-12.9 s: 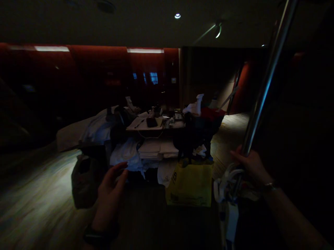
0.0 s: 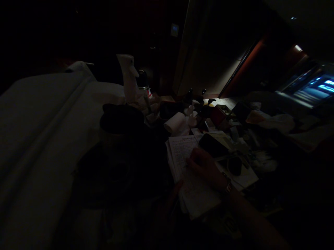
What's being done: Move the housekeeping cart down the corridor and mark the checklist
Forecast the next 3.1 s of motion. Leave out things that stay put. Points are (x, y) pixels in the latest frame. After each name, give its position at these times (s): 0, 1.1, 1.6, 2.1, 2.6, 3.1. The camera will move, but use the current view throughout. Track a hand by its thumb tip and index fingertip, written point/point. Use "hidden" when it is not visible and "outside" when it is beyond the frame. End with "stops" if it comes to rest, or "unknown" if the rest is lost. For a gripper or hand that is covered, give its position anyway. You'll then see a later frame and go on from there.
left hand: (173, 206)/(179, 181) (174, 206)/(180, 180) (174, 206)/(181, 181) (182, 203)/(178, 184) (174, 206)/(181, 181) (181, 204)/(178, 184)

